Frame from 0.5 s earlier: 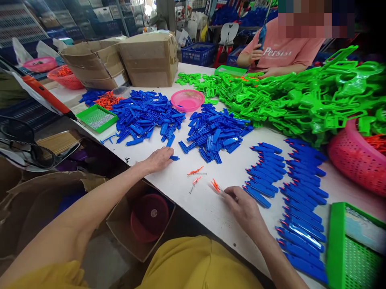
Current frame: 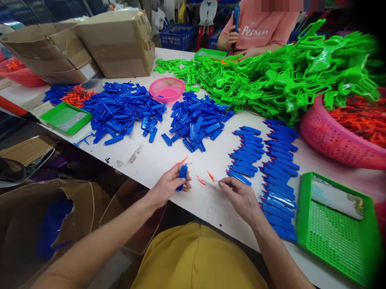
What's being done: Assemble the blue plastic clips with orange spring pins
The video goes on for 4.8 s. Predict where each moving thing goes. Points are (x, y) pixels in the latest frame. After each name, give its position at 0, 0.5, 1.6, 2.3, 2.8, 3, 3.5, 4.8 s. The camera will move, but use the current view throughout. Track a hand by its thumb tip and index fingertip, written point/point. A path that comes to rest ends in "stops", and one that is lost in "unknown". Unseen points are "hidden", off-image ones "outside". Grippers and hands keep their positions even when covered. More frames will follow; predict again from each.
blue plastic clip half: (182, 177) (204, 197) (210, 203) (210, 198) (205, 200) (200, 195) (195, 190) (187, 194)
orange spring pin: (212, 177) (215, 200) (212, 199) (210, 199) (201, 196) (195, 190) (195, 191) (183, 192)
left hand: (189, 178)/(188, 175) (218, 193)/(213, 196) (205, 186)/(216, 192) (211, 189)/(217, 192) (204, 187)/(208, 186) (193, 181)/(202, 179) (195, 182)/(203, 180) (185, 183)/(188, 181)
right hand: (220, 183)/(219, 187) (223, 203)/(222, 205) (217, 205)/(214, 204) (214, 202)/(211, 202) (215, 194)/(209, 191) (212, 193)/(207, 191) (199, 200)/(194, 186) (204, 164)/(201, 156)

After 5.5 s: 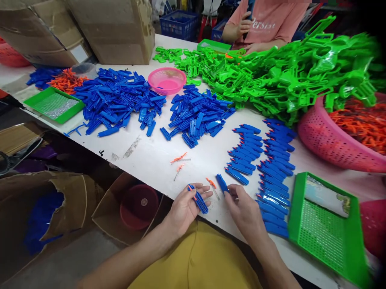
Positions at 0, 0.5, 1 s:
blue plastic clip half: (199, 201) (208, 198) (209, 197)
orange spring pin: (195, 197) (202, 193) (204, 192)
blue plastic clip half: (223, 185) (229, 193) (233, 192)
left hand: (197, 188)/(200, 186) (198, 180)/(210, 183) (200, 179)/(212, 183)

